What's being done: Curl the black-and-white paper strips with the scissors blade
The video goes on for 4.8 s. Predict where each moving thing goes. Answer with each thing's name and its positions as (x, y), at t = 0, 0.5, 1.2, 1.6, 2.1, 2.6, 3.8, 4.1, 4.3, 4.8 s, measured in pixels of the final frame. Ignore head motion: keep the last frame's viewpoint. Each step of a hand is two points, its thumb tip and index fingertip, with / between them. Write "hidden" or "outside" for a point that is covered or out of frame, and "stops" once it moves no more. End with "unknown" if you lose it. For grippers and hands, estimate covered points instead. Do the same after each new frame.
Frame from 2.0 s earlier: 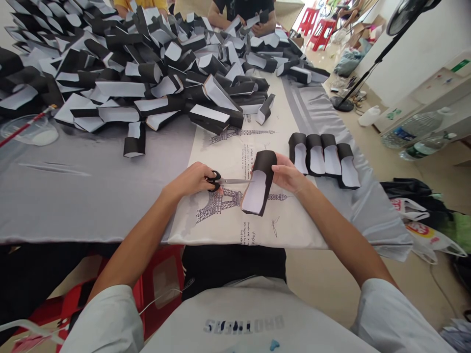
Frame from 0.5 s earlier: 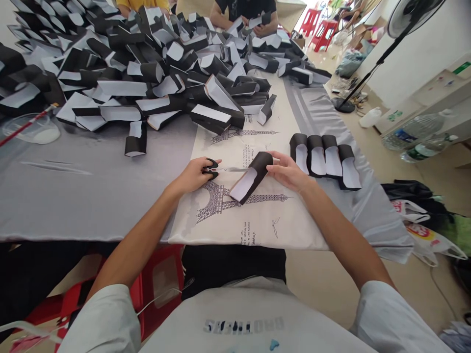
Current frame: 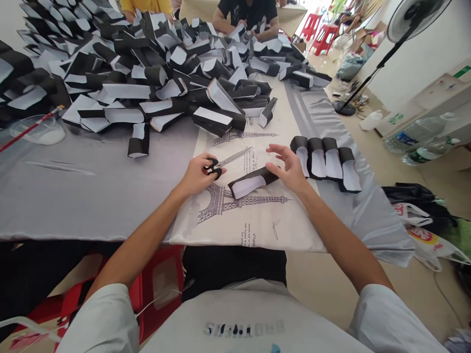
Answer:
black-handled scissors: (222, 163) (228, 162) (229, 169) (239, 158) (223, 149) (242, 146) (250, 163) (250, 164) (246, 169) (254, 162)
black-and-white paper slipper: (252, 182) (248, 187) (248, 187) (248, 187) (248, 187) (248, 187) (218, 145) stops
left hand: (227, 172)/(211, 178) (235, 179)/(227, 180) (225, 186)/(226, 182) (227, 178)/(233, 160) (232, 177)/(231, 149) (239, 190)/(239, 156) (226, 167)/(223, 156) (223, 167)/(223, 152) stops
right hand: (266, 164)/(267, 149) (212, 185)/(212, 168) (213, 187)/(222, 178) (217, 173)/(226, 167) (224, 163)/(221, 152) (243, 158)/(248, 150) (255, 169)/(254, 165) (253, 174)/(253, 167) (254, 175)/(252, 168) (257, 169)/(254, 167)

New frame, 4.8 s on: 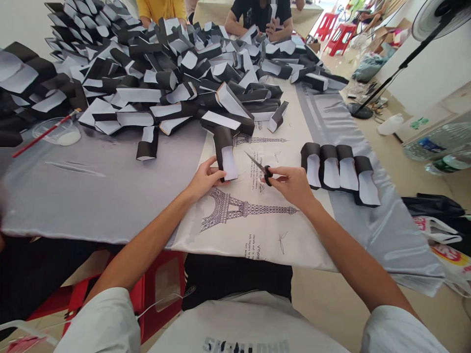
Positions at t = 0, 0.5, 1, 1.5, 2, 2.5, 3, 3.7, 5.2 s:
black-and-white paper slipper: (226, 154) (228, 155) (228, 154) (229, 156) (229, 158) (229, 159) (229, 163) (229, 164) (232, 154)
left hand: (229, 173)/(227, 159) (229, 173)/(229, 159) (224, 168)/(229, 158) (224, 167)/(229, 161) (221, 165)/(230, 160) stops
right hand: (266, 177)/(262, 174) (262, 183)/(261, 173) (265, 182)/(264, 176) (267, 177)/(267, 175) (267, 178)/(266, 177) (266, 180)/(268, 181) (266, 177)/(268, 181) (267, 177)/(272, 182) (262, 184)/(266, 179)

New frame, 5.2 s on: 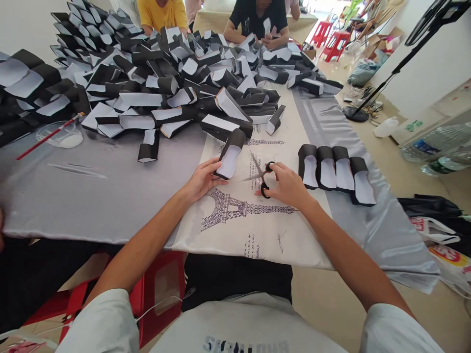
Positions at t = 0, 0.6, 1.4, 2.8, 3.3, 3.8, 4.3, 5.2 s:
black-and-white paper slipper: (231, 154) (231, 153) (234, 160) (237, 159) (239, 160) (239, 160) (240, 160) (233, 157)
left hand: (223, 163)/(225, 160) (217, 154)/(225, 162) (225, 166)/(226, 162) (226, 168)/(227, 161) stops
right hand: (261, 184)/(265, 179) (263, 182)/(267, 177) (263, 180)/(269, 183) (262, 181)/(275, 183) (260, 174)/(276, 185) (261, 172)/(276, 185) (262, 172)/(278, 185) (263, 178)/(277, 189)

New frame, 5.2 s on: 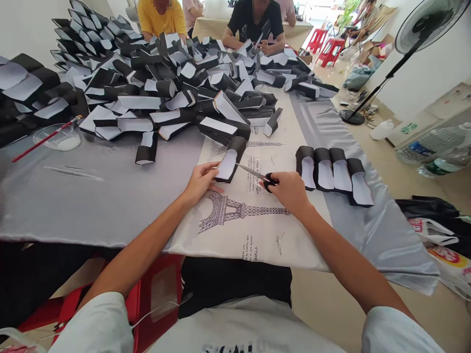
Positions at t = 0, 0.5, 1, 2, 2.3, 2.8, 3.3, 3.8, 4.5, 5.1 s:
black-handled scissors: (261, 176) (261, 177) (260, 181) (257, 185) (259, 182) (256, 181) (259, 175) (265, 171) (276, 163) (275, 161)
black-and-white paper slipper: (231, 159) (225, 168) (223, 173) (223, 174) (223, 175) (224, 169) (239, 175) (239, 175) (236, 162) (271, 161)
left hand: (222, 172)/(225, 165) (226, 177)/(222, 162) (218, 172)/(220, 175) (216, 175)/(219, 172) (217, 175)/(219, 166) (218, 168)/(220, 161) (226, 177)/(224, 166) (232, 186)/(227, 160) (232, 175)/(231, 163) (262, 170)/(264, 168)
right hand: (261, 180)/(275, 190) (260, 179)/(276, 190) (259, 184)/(275, 192) (258, 188)/(272, 195) (258, 186)/(270, 193) (255, 186)/(270, 191) (250, 185)/(266, 186) (255, 177)/(269, 182) (265, 167)/(275, 177) (269, 167)/(290, 180)

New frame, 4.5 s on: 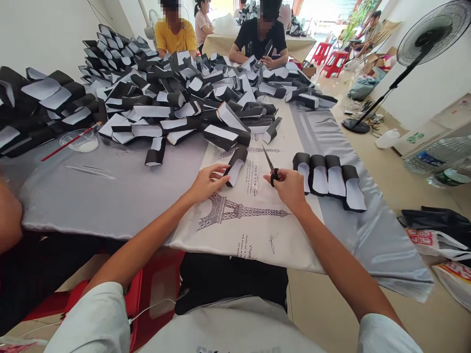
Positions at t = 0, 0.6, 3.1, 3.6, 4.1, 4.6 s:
black-handled scissors: (272, 168) (270, 166) (249, 181) (249, 182) (252, 174) (268, 166)
black-and-white paper slipper: (235, 166) (267, 165) (289, 167) stops
left hand: (231, 177)/(230, 166) (259, 173)/(262, 172) unknown
right hand: (261, 171)/(272, 181) (264, 171)/(284, 183) (246, 193)/(249, 197) (246, 194)/(249, 196) (250, 187)/(247, 187) (265, 176)/(262, 178)

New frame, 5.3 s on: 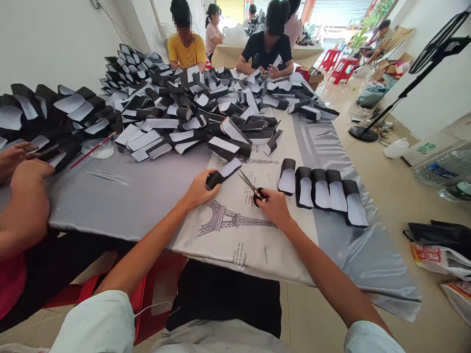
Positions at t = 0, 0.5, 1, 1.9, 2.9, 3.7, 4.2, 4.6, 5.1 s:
black-handled scissors: (254, 189) (252, 189) (257, 185) (242, 193) (236, 182) (249, 186) (251, 188) stops
black-and-white paper slipper: (224, 174) (230, 172) (231, 173) (248, 181) (235, 171) (226, 165) (227, 166) (228, 168) (230, 169)
left hand: (219, 186)/(219, 172) (226, 185)/(226, 169) (227, 186)/(227, 170) (247, 194)/(239, 182) (240, 184)/(227, 176) (223, 172)/(220, 168) stops
right hand: (252, 196)/(263, 203) (254, 196)/(266, 203) (251, 191)/(253, 195) (242, 204)/(243, 209) (236, 197)/(235, 193) (252, 197)/(258, 197) (253, 197)/(259, 198) (255, 196)/(260, 198) (257, 196)/(263, 199)

